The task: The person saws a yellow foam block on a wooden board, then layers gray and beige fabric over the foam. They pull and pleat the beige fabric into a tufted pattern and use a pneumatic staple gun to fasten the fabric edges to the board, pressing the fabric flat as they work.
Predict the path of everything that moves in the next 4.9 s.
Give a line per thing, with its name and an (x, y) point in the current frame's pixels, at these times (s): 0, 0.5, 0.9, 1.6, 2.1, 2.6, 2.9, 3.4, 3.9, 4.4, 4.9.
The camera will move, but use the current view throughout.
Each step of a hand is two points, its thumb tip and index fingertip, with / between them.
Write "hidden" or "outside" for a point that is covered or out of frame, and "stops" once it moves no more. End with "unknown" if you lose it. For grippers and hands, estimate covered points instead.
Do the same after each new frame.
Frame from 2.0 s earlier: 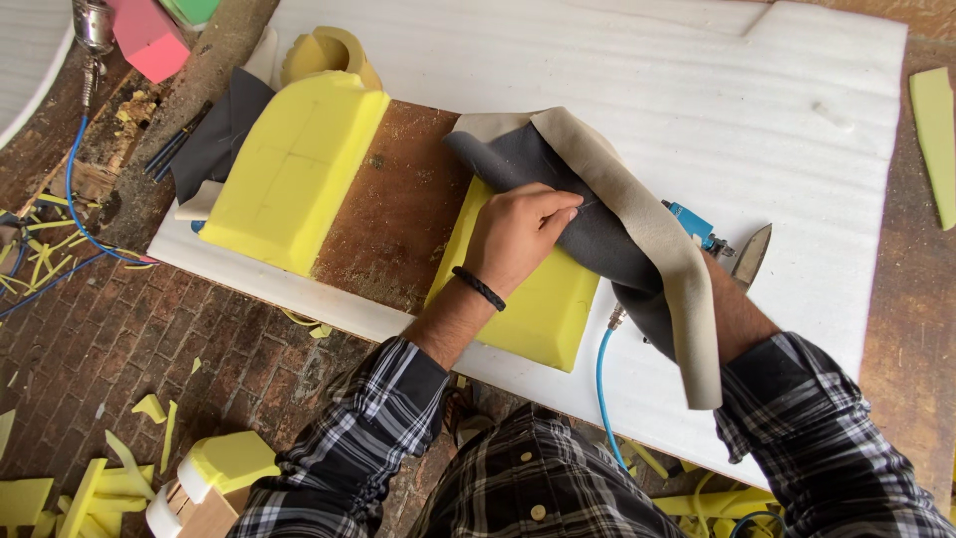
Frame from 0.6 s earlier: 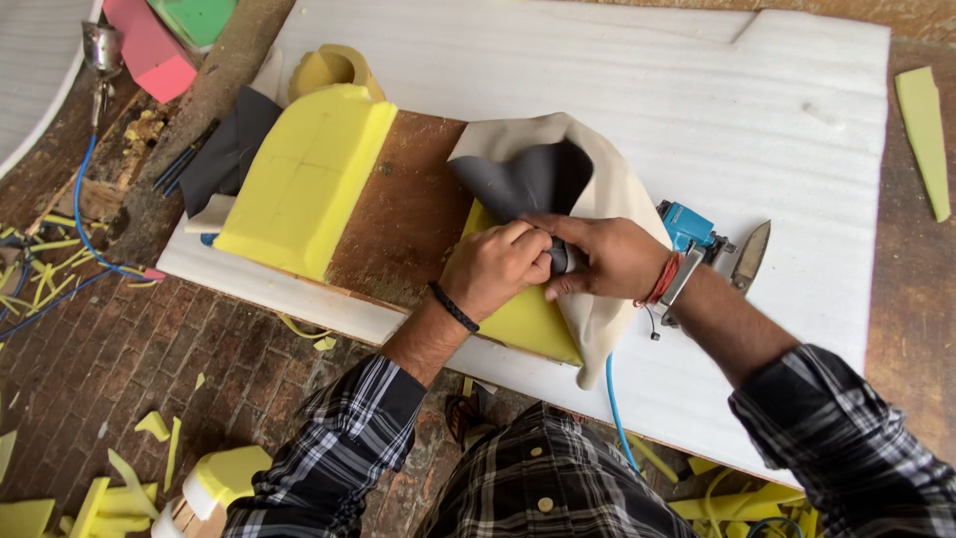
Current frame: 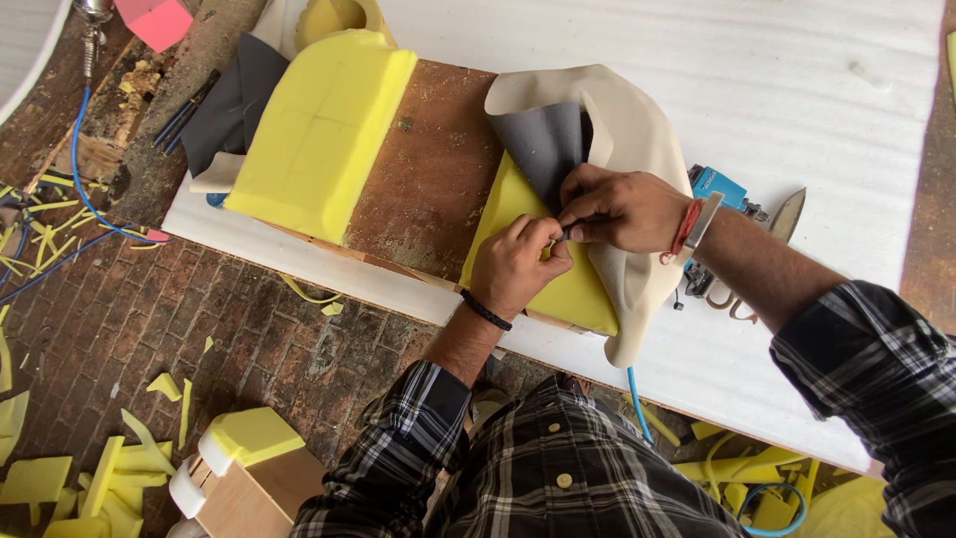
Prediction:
beige fabric with gray backing: (590, 149) (597, 152) (597, 169) (601, 211) (599, 219) (596, 224) (596, 221) (610, 191) (634, 189) (617, 204) (607, 206)
blue pneumatic staple gun: (717, 203) (717, 203) (717, 203) (717, 203) (717, 203) (717, 203) (717, 203) (719, 238) (792, 231) (592, 411) (547, 412)
left hand: (559, 242)/(551, 234) (558, 247)/(574, 242) (565, 266)/(569, 269) (554, 295)/(560, 293) (542, 300)/(565, 310) (553, 296)/(550, 306) (547, 294)/(550, 309) (557, 289)/(551, 291) (555, 280)/(562, 278) (551, 305)/(569, 302) (558, 322)/(566, 326)
right hand: (574, 241)/(561, 231) (577, 245)/(562, 237) (589, 265)/(586, 236) (557, 305)/(551, 309) (567, 318)/(552, 320) (553, 317)/(543, 325) (598, 330)/(652, 300) (693, 290)/(702, 288) (739, 234)/(765, 231) (559, 437)/(559, 465) (514, 421)/(511, 456)

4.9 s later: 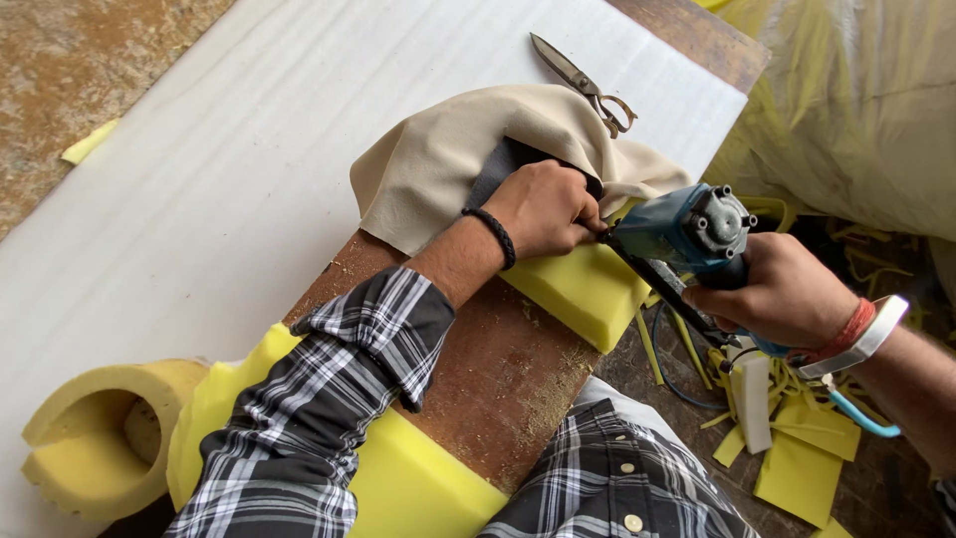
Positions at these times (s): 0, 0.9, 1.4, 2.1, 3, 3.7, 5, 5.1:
beige fabric with gray backing: (493, 146) (473, 154) (501, 150) (482, 156) (486, 139) (461, 166) (486, 188) (483, 188)
blue pneumatic staple gun: (695, 257) (672, 231) (728, 256) (672, 245) (636, 176) (657, 147) stops
left hand: (589, 232)/(594, 227) (581, 218)/(598, 219) (582, 224)/(599, 227) (580, 228)/(599, 225) (537, 164)/(580, 133) (532, 290)/(504, 266) (555, 305)/(559, 299) (552, 311)/(555, 302)
right hand: (685, 296)/(716, 308) (678, 268)/(706, 279) (711, 292)/(733, 308) (668, 290)/(699, 304) (640, 207)/(640, 162) (594, 239)/(581, 174) (584, 249)/(591, 266) (600, 271)/(601, 284)

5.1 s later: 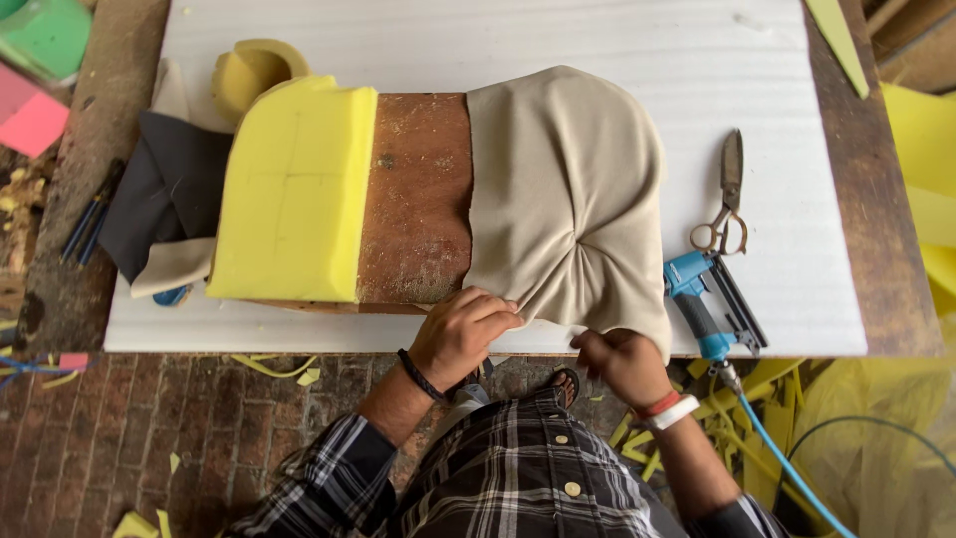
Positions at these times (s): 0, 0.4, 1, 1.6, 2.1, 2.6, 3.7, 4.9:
beige fabric with gray backing: (568, 206) (545, 187) (545, 187) (545, 187) (545, 187) (545, 187) (551, 224) (652, 323)
left hand: (510, 320)/(517, 317) (483, 321)/(485, 305) (214, 167)/(220, 157) (327, 108)/(330, 110) (316, 112)/(311, 113) (408, 182)/(412, 191) (589, 29)/outside (668, 222)/(691, 210)
right hand: (578, 346)/(571, 359) (549, 266)/(542, 252) (314, 195)/(320, 181) (303, 167)/(319, 175) (287, 172)/(300, 170) (411, 195)/(413, 174) (584, 203)/(580, 204) (660, 290)/(676, 285)

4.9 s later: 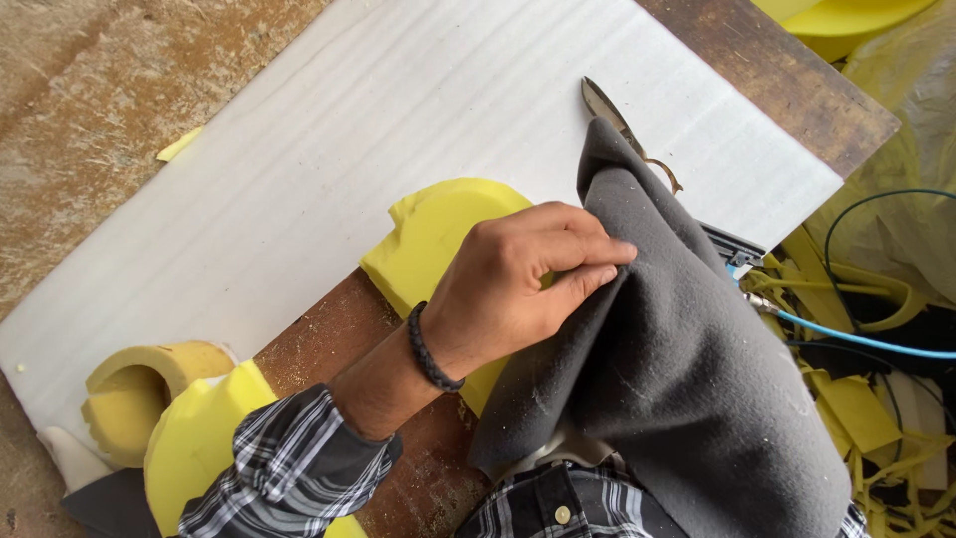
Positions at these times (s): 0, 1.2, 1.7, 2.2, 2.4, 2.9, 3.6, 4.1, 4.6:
beige fabric with gray backing: (665, 336) (613, 336) (512, 350) (499, 311) (494, 316) (536, 315) (488, 311) (474, 354) (473, 367)
blue pneumatic staple gun: (735, 257) (735, 257) (735, 257) (735, 257) (735, 257) (735, 257) (709, 142) (576, 172) (557, 182)
left hand: (612, 274)/(624, 246) (515, 266)/(510, 261) (458, 218)/(453, 207) (467, 214)/(461, 201) (462, 217)/(458, 208) (439, 218)/(440, 208) (462, 203)/(461, 197) (481, 194)/(479, 185) (455, 174)/(462, 153)
right hand: (636, 273)/(643, 249) (766, 381)/(737, 141) (468, 245)/(474, 217) (470, 215)/(484, 203) (465, 223)/(474, 211) (681, 223)/(696, 204) (682, 223)/(703, 214) (591, 232)/(607, 231) (574, 235)/(592, 229)

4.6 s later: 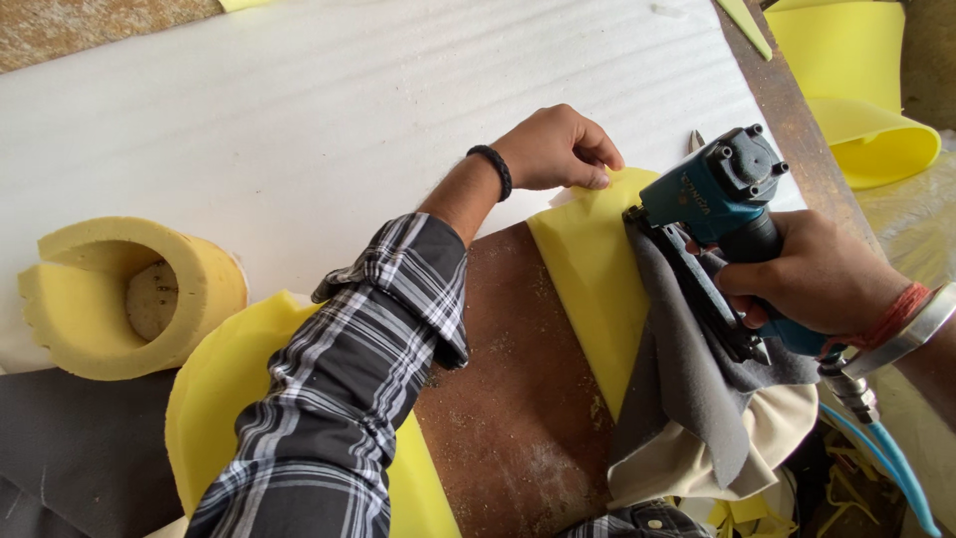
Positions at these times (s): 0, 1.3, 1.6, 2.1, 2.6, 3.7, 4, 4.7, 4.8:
beige fabric with gray backing: (702, 389) (702, 389) (702, 389) (702, 389) (750, 303) (632, 272) (628, 268) (649, 270) (635, 268)
blue pneumatic staple gun: (720, 232) (717, 238) (707, 240) (830, 225) (606, 161) hidden hidden hidden hidden
left hand: (613, 186)/(622, 168) (622, 203)/(619, 173) (623, 202)/(618, 171) (593, 194)/(588, 158) (682, 395)/(679, 306) (521, 253)/(478, 265) (514, 236)/(459, 244) (532, 228)/(498, 231) (513, 239)/(486, 249)
right hand: (722, 285)/(737, 285) (717, 290)/(731, 291) (704, 289)/(713, 284) (786, 258)/(809, 265) (612, 192)/(615, 178) (684, 208)/(657, 194) (668, 205)/(656, 200) (664, 208)/(666, 197) (674, 205)/(676, 196)

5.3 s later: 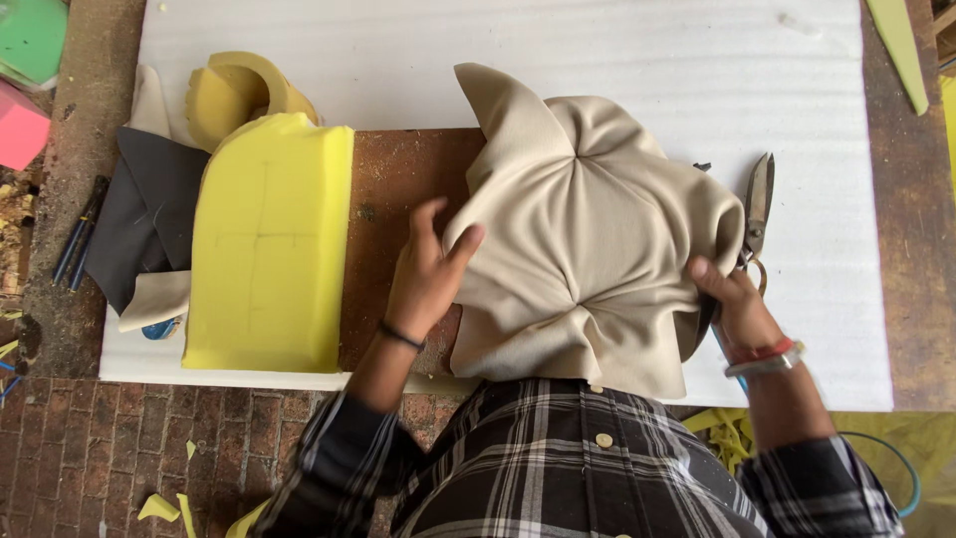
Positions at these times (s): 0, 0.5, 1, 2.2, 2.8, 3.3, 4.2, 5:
beige fabric with gray backing: (586, 239) (598, 249) (584, 245) (575, 236) (564, 218) stops
left hand: (490, 231)/(445, 203) (457, 298)/(434, 282) (470, 331)/(454, 310) (484, 177)/(458, 190) (288, 161)/(286, 159) (295, 111)/(300, 112) (266, 222)/(281, 223) (533, 266)/(525, 271)
right hand: (685, 266)/(677, 270) (706, 316)/(715, 292) (584, 372)/(577, 328) (513, 222)/(522, 153) (399, 204)/(394, 151) (290, 210)/(294, 199) (318, 243)/(313, 230) (546, 264)/(542, 254)

